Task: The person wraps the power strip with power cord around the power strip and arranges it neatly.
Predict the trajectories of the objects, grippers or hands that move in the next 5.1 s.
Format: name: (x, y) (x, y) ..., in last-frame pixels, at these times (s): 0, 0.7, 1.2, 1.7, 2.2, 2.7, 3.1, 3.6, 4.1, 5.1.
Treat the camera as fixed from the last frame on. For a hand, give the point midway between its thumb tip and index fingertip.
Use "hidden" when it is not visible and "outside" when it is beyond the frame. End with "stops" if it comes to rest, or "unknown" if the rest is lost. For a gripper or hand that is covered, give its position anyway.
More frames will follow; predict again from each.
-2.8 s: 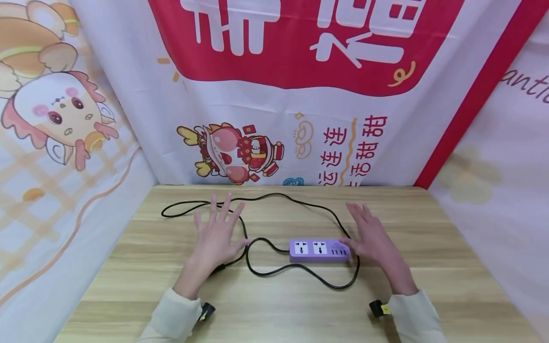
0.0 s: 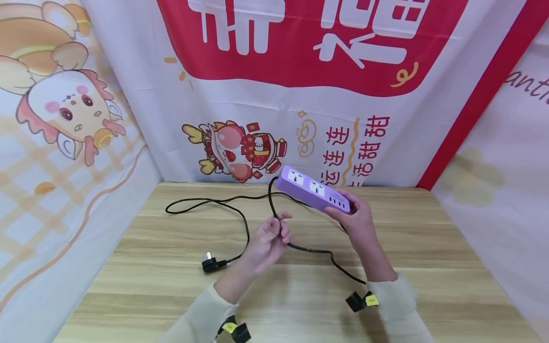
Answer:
purple power strip with black cord: (314, 191) (302, 228) (297, 234) (298, 215) (305, 200) (307, 193) (309, 194) (310, 194) (309, 195) (311, 216)
left hand: (282, 217) (289, 219) (281, 210) (281, 200) (282, 209) (279, 210) (281, 213) (285, 219) (286, 222) (270, 208)
right hand: (322, 199) (315, 226) (306, 231) (307, 217) (314, 204) (317, 199) (320, 197) (321, 197) (321, 197) (324, 212)

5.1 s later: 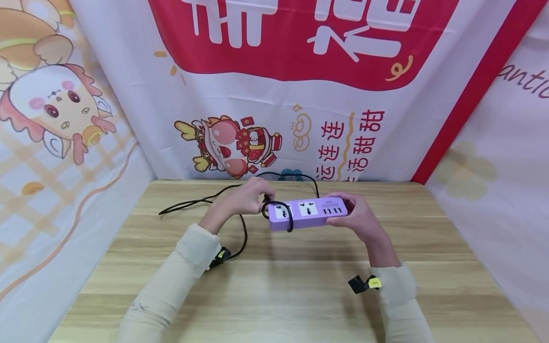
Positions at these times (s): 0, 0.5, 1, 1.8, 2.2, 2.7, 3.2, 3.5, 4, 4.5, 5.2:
purple power strip with black cord: (307, 212) (299, 219) (296, 212) (312, 192) (312, 190) (313, 191) (316, 192) (309, 205) (300, 222) (293, 230) (295, 219)
left hand: (265, 204) (267, 204) (264, 198) (281, 200) (288, 208) (291, 219) (286, 223) (275, 219) (275, 217) (270, 216) (270, 206)
right hand: (319, 208) (310, 215) (307, 212) (322, 194) (323, 191) (325, 191) (327, 192) (321, 201) (312, 215) (302, 225) (303, 217)

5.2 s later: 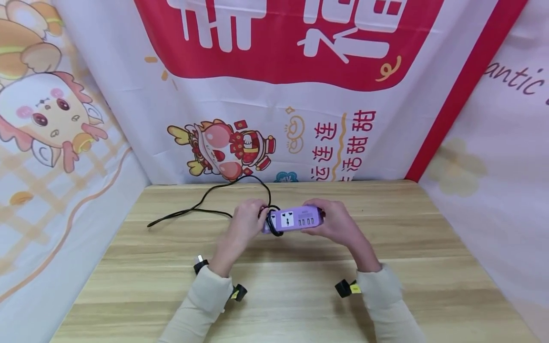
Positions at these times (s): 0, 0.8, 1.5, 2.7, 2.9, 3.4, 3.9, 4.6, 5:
purple power strip with black cord: (290, 220) (301, 197) (306, 187) (300, 191) (297, 195) (294, 204) (294, 218) (289, 227) (291, 215)
left hand: (265, 208) (275, 212) (284, 218) (278, 223) (275, 225) (267, 221) (265, 218) (261, 208) (264, 206)
right hand: (298, 218) (311, 198) (317, 188) (311, 191) (309, 193) (306, 199) (306, 211) (298, 221) (300, 212)

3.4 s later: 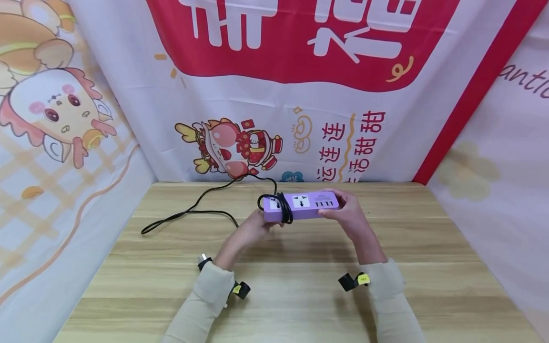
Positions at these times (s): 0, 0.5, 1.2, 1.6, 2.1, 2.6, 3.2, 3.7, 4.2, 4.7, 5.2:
purple power strip with black cord: (301, 205) (301, 218) (295, 228) (298, 215) (303, 203) (312, 191) (318, 186) (321, 183) (309, 195) (300, 221) (292, 232)
left hand: (274, 221) (271, 218) (267, 207) (271, 206) (282, 210) (293, 218) (297, 228) (288, 225) (276, 218) (270, 215) (270, 213)
right hand: (313, 200) (313, 212) (305, 222) (307, 213) (312, 203) (322, 193) (331, 186) (334, 184) (322, 192) (312, 213) (302, 225)

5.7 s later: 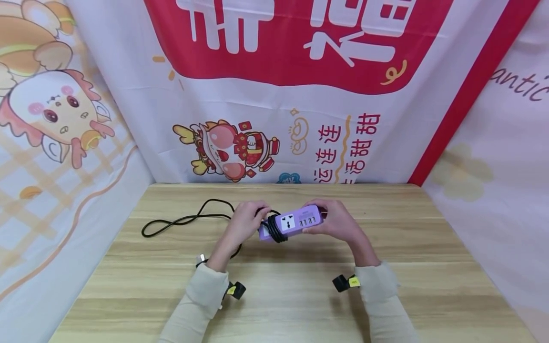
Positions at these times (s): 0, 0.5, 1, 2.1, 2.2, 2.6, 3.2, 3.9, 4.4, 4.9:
purple power strip with black cord: (290, 223) (290, 209) (306, 194) (315, 186) (316, 186) (307, 189) (291, 204) (284, 225) (280, 230) (280, 222)
left hand: (266, 211) (264, 206) (273, 213) (283, 226) (283, 226) (278, 221) (263, 215) (263, 210) stops
right hand: (297, 220) (299, 207) (314, 195) (325, 188) (327, 188) (320, 188) (304, 199) (294, 220) (288, 225) (288, 220)

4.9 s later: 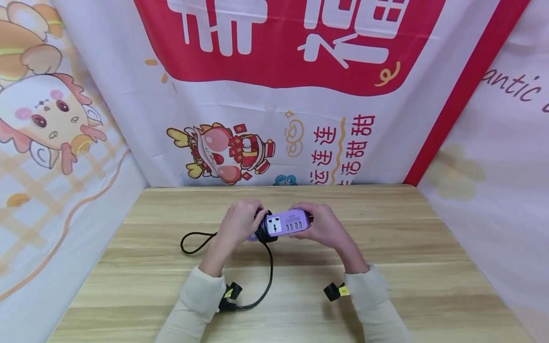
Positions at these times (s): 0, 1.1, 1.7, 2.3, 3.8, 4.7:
purple power strip with black cord: (276, 225) (275, 216) (289, 189) (296, 183) (300, 180) (301, 180)
left hand: (262, 211) (262, 208) (269, 217) (277, 224) (277, 224) (287, 239)
right hand: (284, 223) (282, 214) (297, 192) (306, 187) (313, 181) (313, 182)

